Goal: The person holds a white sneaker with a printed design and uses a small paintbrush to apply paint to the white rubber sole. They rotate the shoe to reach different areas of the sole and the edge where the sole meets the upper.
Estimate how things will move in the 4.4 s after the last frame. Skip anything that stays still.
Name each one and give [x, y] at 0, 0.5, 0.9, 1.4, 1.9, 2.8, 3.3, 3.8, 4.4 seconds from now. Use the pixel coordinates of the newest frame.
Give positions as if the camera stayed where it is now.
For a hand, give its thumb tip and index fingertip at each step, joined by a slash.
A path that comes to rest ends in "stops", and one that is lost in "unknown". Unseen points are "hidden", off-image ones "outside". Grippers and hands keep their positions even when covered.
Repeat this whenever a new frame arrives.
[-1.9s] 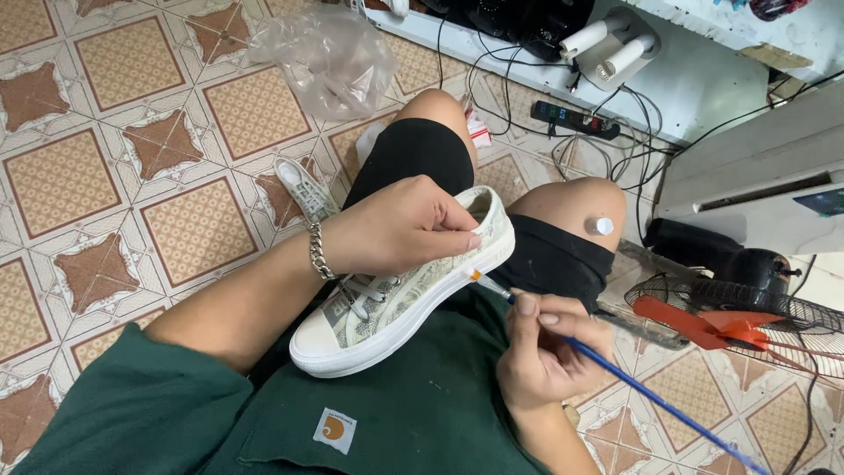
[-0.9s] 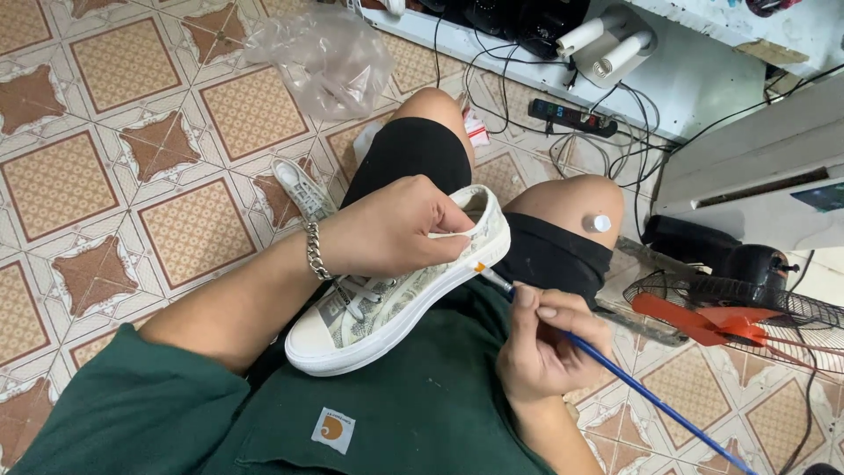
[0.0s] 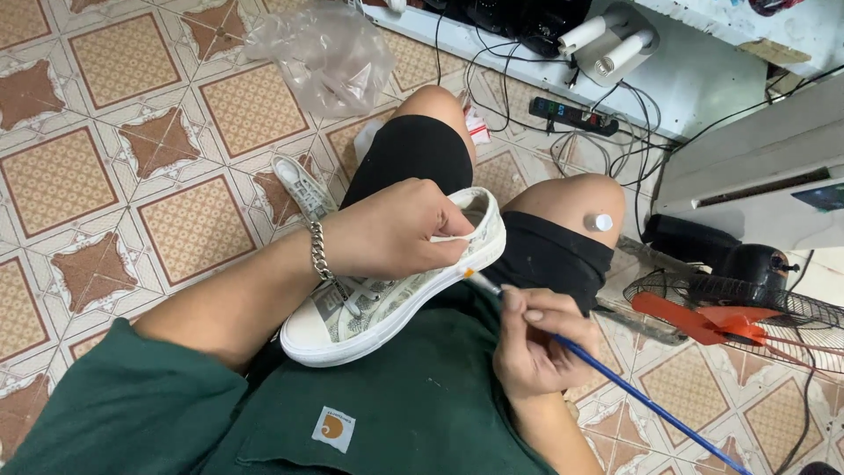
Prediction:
blue-handled paintbrush: [607, 372] [601, 368] [602, 374] [602, 375] [613, 365] [625, 368] [635, 366] [602, 371] [613, 369]
left hand: [451, 243]/[419, 230] [454, 242]/[422, 231] [452, 242]/[423, 231] [459, 246]/[424, 236] [460, 248]/[424, 235] [460, 251]/[423, 239] [454, 236]/[409, 233] [453, 236]/[405, 236] [453, 237]/[419, 256]
right hand: [511, 294]/[532, 321] [507, 296]/[531, 322] [503, 301]/[528, 326] [500, 299]/[525, 327] [528, 289]/[552, 316] [533, 290]/[552, 317] [533, 290]/[557, 312] [531, 304]/[552, 329] [528, 288]/[549, 314]

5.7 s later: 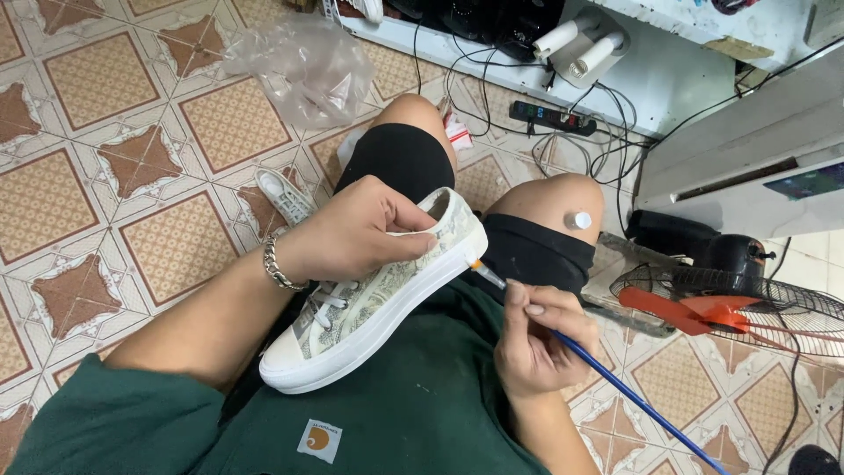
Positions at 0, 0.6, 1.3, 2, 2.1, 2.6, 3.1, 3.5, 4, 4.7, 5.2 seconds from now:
blue-handled paintbrush: [597, 368] [565, 371] [586, 364] [572, 369] [558, 375] [611, 376] [614, 371] [612, 366] [586, 369] [584, 368] [610, 370]
right hand: [514, 289]/[534, 315] [500, 303]/[522, 328] [518, 290]/[537, 316] [501, 309]/[520, 331] [498, 322]/[515, 344] [509, 312]/[534, 334] [515, 294]/[535, 317] [527, 289]/[547, 315] [506, 301]/[529, 321] [519, 305]/[539, 328] [519, 293]/[541, 316]

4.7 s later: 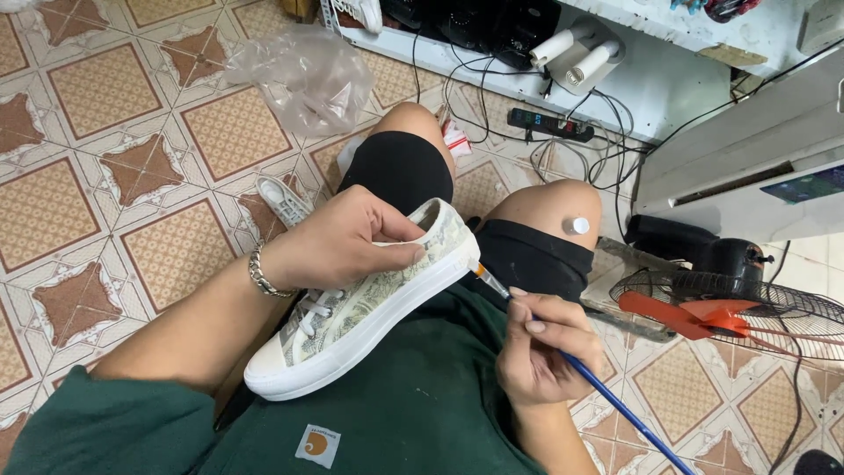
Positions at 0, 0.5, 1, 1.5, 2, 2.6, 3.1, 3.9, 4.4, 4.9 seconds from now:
blue-handled paintbrush: [583, 371] [609, 372] [588, 380] [606, 372] [608, 373] [642, 365] [643, 366] [543, 388] [550, 377] [557, 377]
left hand: [423, 252]/[437, 260] [426, 251]/[438, 261] [423, 250]/[435, 263] [421, 254]/[436, 263] [419, 261]/[405, 281] [411, 279]/[427, 273] [403, 275]/[420, 265] [400, 259]/[417, 249] [401, 258]/[417, 252] [402, 267]/[417, 253]
right hand: [517, 308]/[538, 331] [517, 297]/[540, 319] [500, 318]/[524, 337] [516, 294]/[538, 321] [524, 300]/[548, 328] [533, 291]/[553, 318] [545, 301]/[567, 328] [497, 352]/[511, 366] [506, 328]/[514, 347] [504, 328]/[512, 340]

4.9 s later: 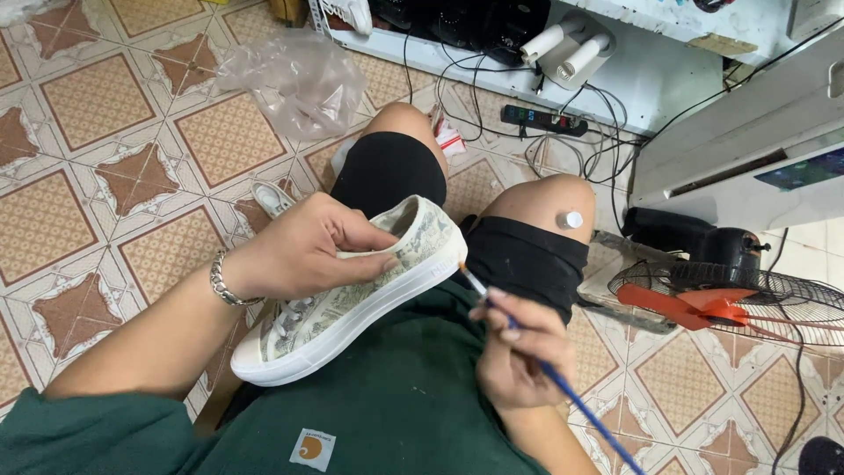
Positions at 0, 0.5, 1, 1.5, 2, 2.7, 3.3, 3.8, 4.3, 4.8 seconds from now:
blue-handled paintbrush: [551, 371] [610, 372] [591, 377] [608, 372] [620, 370] [591, 377] [574, 378] [582, 372] [549, 380] [558, 373]
left hand: [394, 266]/[409, 252] [391, 271]/[408, 257] [393, 273]/[410, 259] [394, 277]/[410, 268] [393, 282]/[411, 273] [396, 278]/[412, 267] [395, 277]/[412, 272] [398, 273]/[414, 270] [396, 265]/[414, 259] [395, 263]/[410, 258]
right hand: [497, 323]/[506, 335] [521, 302]/[543, 328] [510, 309]/[535, 335] [523, 295]/[545, 320] [527, 294]/[551, 321] [511, 312]/[538, 339] [501, 318]/[524, 343] [494, 300]/[518, 323] [471, 323]/[497, 345] [490, 317]/[511, 339]

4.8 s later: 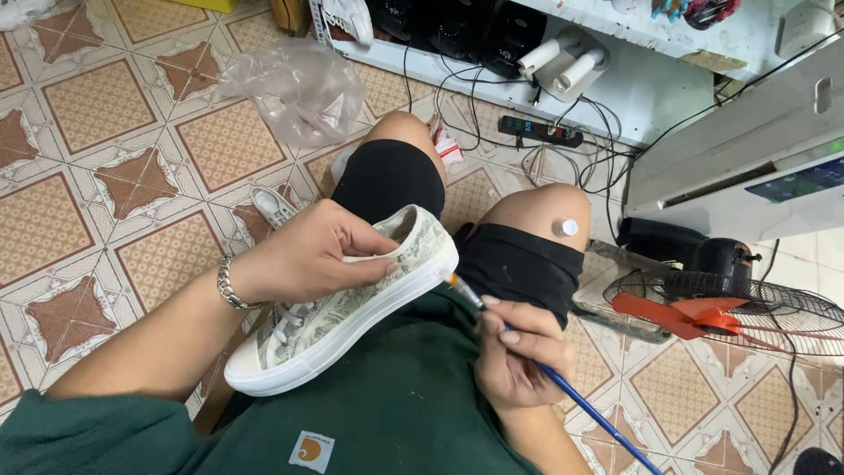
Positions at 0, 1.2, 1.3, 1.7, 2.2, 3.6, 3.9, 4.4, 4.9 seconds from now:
blue-handled paintbrush: [555, 376] [544, 379] [539, 383] [548, 376] [589, 378] [578, 378] [590, 374] [569, 380] [596, 373]
left hand: [396, 266]/[411, 262] [396, 263]/[408, 260] [397, 265]/[411, 262] [398, 269]/[415, 265] [402, 279]/[410, 284] [401, 287]/[401, 295] [402, 285]/[390, 300] [403, 288]/[384, 303] [402, 291]/[399, 300]
right hand: [489, 321]/[510, 342] [477, 322]/[503, 341] [466, 328]/[491, 345] [480, 306]/[503, 328] [500, 317]/[525, 338] [493, 322]/[515, 344] [499, 303]/[523, 328] [481, 321]/[503, 340] [497, 293]/[518, 319]

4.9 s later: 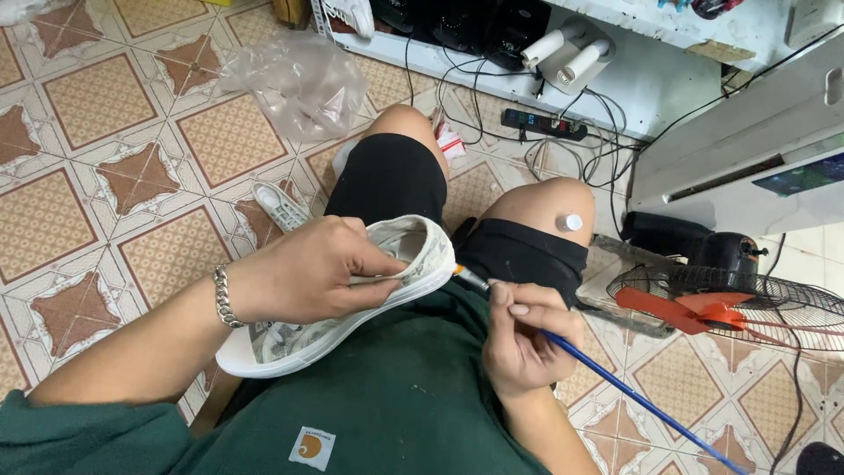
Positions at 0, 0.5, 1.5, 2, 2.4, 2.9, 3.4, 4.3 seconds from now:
white printed sneaker: [336, 313] [336, 312] [336, 313] [339, 304] [388, 250] [415, 235] [405, 242] [377, 262]
blue-handled paintbrush: [599, 371] [589, 377] [579, 375] [640, 363] [705, 294] [676, 265] [677, 267] [631, 376]
left hand: [402, 287]/[399, 297] [397, 289]/[407, 288] [402, 292]/[396, 304] [397, 290]/[402, 283] [376, 232]/[374, 242] [395, 224]/[413, 187] [395, 215]/[401, 191] [432, 262]/[416, 265]
right hand: [499, 289]/[520, 315] [494, 307]/[517, 330] [485, 299]/[511, 325] [556, 279]/[579, 311] [646, 238]/[651, 255] [609, 220]/[616, 235] [611, 222]/[619, 235] [546, 324]/[573, 344]

